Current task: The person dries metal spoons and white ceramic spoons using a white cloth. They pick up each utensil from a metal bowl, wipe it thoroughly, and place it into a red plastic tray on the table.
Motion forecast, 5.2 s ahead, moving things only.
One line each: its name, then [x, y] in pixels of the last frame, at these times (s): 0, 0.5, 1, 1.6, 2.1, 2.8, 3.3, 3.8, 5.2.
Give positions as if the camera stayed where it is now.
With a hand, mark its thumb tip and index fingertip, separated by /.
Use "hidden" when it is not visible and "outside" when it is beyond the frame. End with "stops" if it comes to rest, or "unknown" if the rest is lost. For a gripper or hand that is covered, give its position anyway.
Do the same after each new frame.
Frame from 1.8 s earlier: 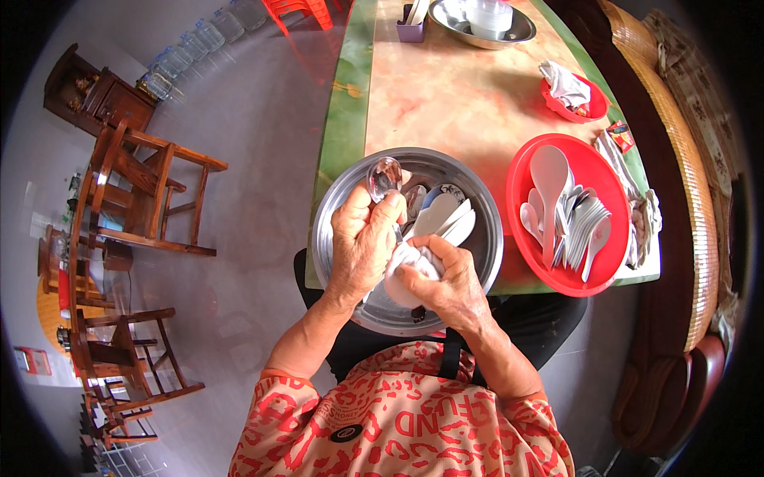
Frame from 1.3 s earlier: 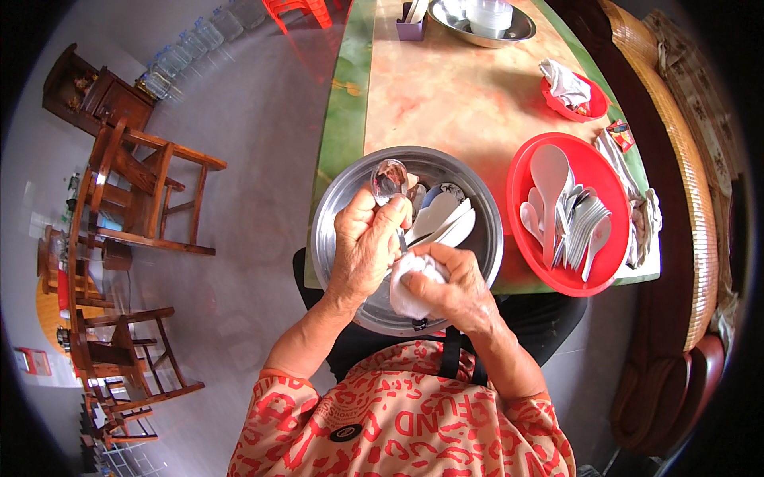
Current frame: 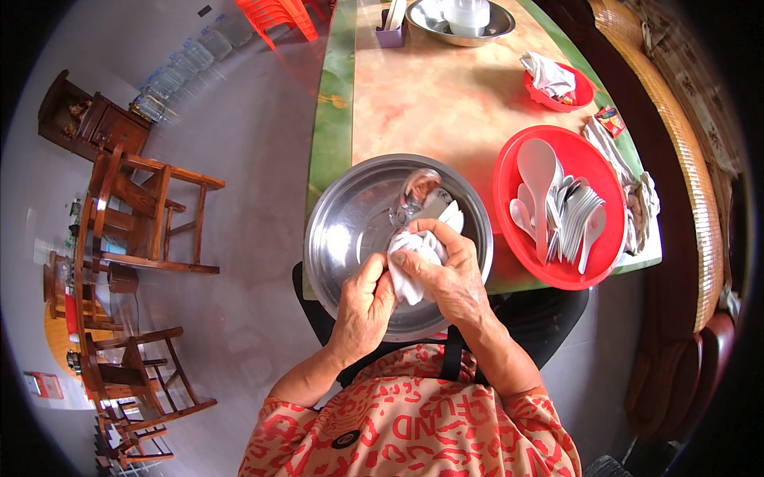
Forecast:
metal spoon with black handle: [400, 244] [408, 246] [408, 249] [412, 257] [401, 257] [403, 258] [408, 267] [412, 263] [418, 222]
white wiping cloth: [412, 262] [418, 252] [422, 238] [455, 197] [423, 222] [441, 217] [439, 216] [445, 216] [418, 259]
left hand: [396, 271]/[398, 272] [400, 283]/[402, 271] [397, 280]/[395, 264] [403, 288]/[405, 259] [399, 284]/[399, 258] [403, 280]/[404, 244] [397, 287]/[416, 255] [393, 289]/[415, 261] [404, 276]/[412, 276]
right hand: [400, 253]/[405, 237] [410, 238]/[411, 236] [417, 219]/[417, 215] [449, 201]/[461, 177] [417, 243]/[414, 213] [445, 218]/[452, 193] [435, 230]/[437, 197] [455, 208]/[438, 190] [402, 267]/[399, 253]

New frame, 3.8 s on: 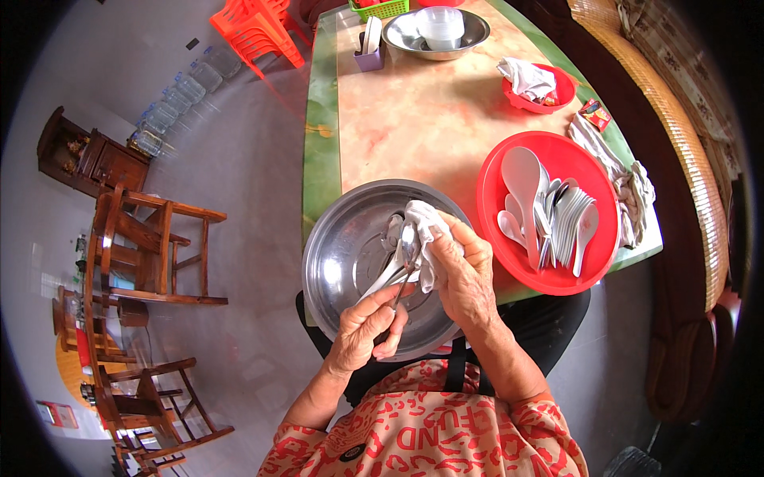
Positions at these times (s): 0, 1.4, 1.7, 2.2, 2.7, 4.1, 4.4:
metal spoon with black handle: [401, 286] [404, 245] [392, 272] [361, 255] [384, 248] [570, 229] [570, 229]
white wiping cloth: [427, 238] [407, 281] [407, 294] [401, 315] [421, 318] [475, 338] [471, 344]
left hand: [386, 312]/[405, 283] [395, 299]/[404, 297] [369, 268]/[376, 260] [361, 240]/[376, 252] [397, 282]/[405, 284] [549, 254]/[549, 239] [381, 228]/[376, 226]
right hand: [435, 230]/[419, 213] [392, 290]/[390, 277] [395, 302]/[392, 295] [387, 335]/[384, 321] [406, 334]/[405, 328] [467, 342]/[455, 341] [465, 354]/[450, 348]

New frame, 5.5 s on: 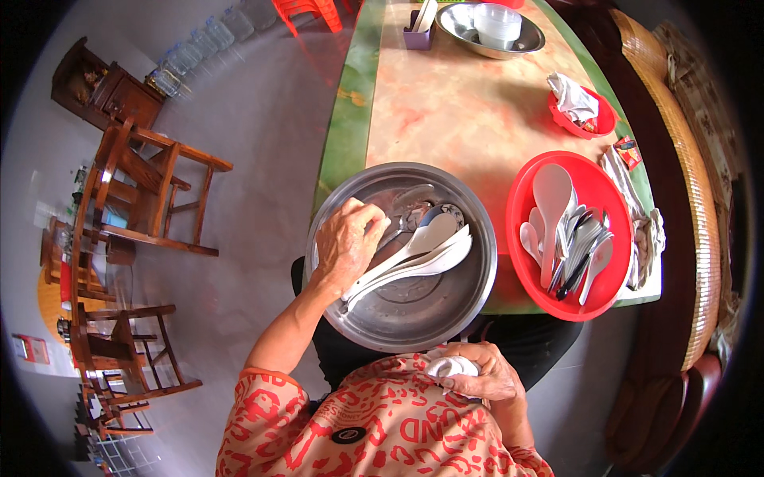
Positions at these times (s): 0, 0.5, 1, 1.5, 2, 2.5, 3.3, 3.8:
white wiping cloth: [452, 368] [481, 316] [435, 255] [434, 248] [445, 225] [443, 228] [454, 224] [440, 244]
large all-metal spoon: [380, 221] [396, 251] [404, 281] [402, 278] [405, 283] [405, 280] [410, 282] [406, 276]
left hand: [385, 220]/[378, 221] [395, 245]/[398, 248] [399, 278]/[404, 280] [398, 275]/[401, 277] [404, 279]/[407, 281] [403, 280]/[404, 280] [406, 283]/[412, 283] [412, 282]/[421, 280]
right hand: [449, 381]/[432, 367] [466, 329]/[478, 293] [419, 279]/[423, 251] [415, 274]/[418, 240] [433, 235]/[438, 218] [430, 243]/[433, 228] [457, 227]/[459, 216] [421, 267]/[434, 246]

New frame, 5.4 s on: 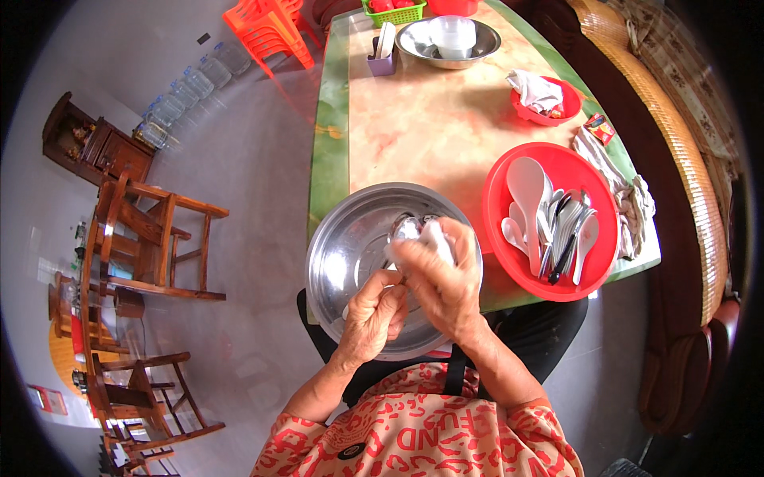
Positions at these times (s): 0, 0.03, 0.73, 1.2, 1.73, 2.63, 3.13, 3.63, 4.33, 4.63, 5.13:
white wiping cloth: [426, 244] [427, 235] [419, 260] [442, 239] [425, 261] [418, 250] [411, 270] [434, 215] [424, 227] [426, 223] [422, 228]
large all-metal spoon: [399, 284] [398, 284] [392, 267] [421, 257] [409, 244] [410, 245] [404, 242] [404, 248] [401, 254] [403, 261] [405, 268]
left hand: [399, 288]/[408, 282] [401, 289]/[410, 283] [393, 268]/[399, 266] [417, 297]/[427, 312] [403, 287]/[410, 301] [401, 289]/[409, 309] [392, 288]/[411, 305] [396, 291]/[404, 319] [394, 297]/[400, 323] [396, 307]/[395, 332] [396, 314]/[394, 337]
right hand: [411, 267]/[405, 245] [415, 261]/[409, 236] [407, 275]/[400, 262] [436, 230]/[435, 221] [414, 266]/[411, 256] [416, 240]/[406, 235] [401, 257]/[390, 258] [424, 225]/[427, 203] [414, 245]/[410, 225] [421, 240]/[418, 222] [417, 242]/[414, 228]

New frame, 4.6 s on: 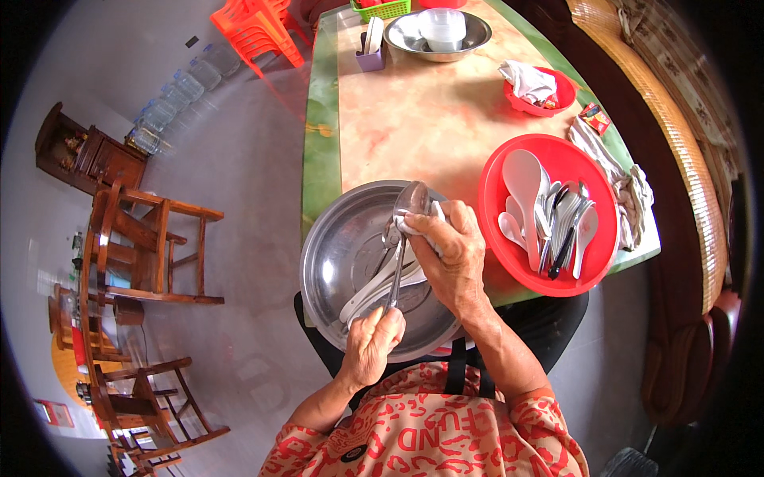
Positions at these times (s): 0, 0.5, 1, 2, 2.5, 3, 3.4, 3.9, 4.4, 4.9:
white wiping cloth: [420, 222] [417, 228] [438, 211] [400, 281] [400, 299] [417, 325] [386, 282] [395, 311] [387, 281] [403, 299]
large all-metal spoon: [399, 261] [401, 268] [404, 270] [387, 267] [371, 254] [355, 250] [368, 250] [358, 252] [362, 254] [363, 242]
left hand: [393, 309]/[393, 334] [393, 316]/[392, 339] [396, 317]/[394, 340] [371, 219]/[379, 243] [356, 209]/[369, 229] [335, 205]/[351, 227] [351, 208]/[369, 228] [334, 204]/[352, 227] [342, 216]/[359, 235] [361, 241]/[375, 250]
right hand: [416, 240]/[412, 221] [412, 242]/[408, 228] [425, 208]/[436, 201] [381, 285]/[386, 261] [384, 306]/[389, 286] [404, 325]/[396, 316] [388, 248]/[371, 256] [378, 307]/[378, 299] [375, 286]/[379, 267] [388, 304]/[388, 294]

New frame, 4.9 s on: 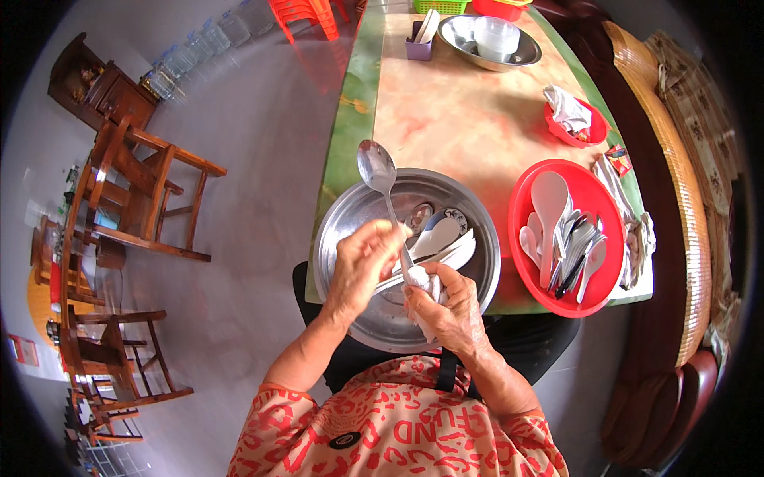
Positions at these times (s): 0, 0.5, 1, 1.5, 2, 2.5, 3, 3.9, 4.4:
white wiping cloth: [423, 290] [441, 241] [466, 228] [458, 229] [452, 219] [429, 247] [423, 270] [416, 319] [424, 305]
large all-metal spoon: [394, 224] [414, 250] [432, 277] [422, 272] [416, 272] [409, 254] [415, 267] [396, 248] [412, 233]
left hand: [394, 223]/[404, 235] [403, 264]/[410, 282] [421, 299]/[421, 315] [418, 287]/[415, 303] [413, 288]/[412, 301] [403, 272]/[406, 291] [389, 226]/[390, 225] [375, 185]/[378, 196] [417, 269]/[418, 279]
right hand: [408, 292]/[407, 282] [448, 239]/[450, 212] [483, 202]/[470, 191] [453, 233]/[464, 212] [448, 234]/[448, 216] [426, 229]/[415, 224] [410, 263]/[405, 271] [400, 316]/[391, 318] [414, 302]/[405, 308]

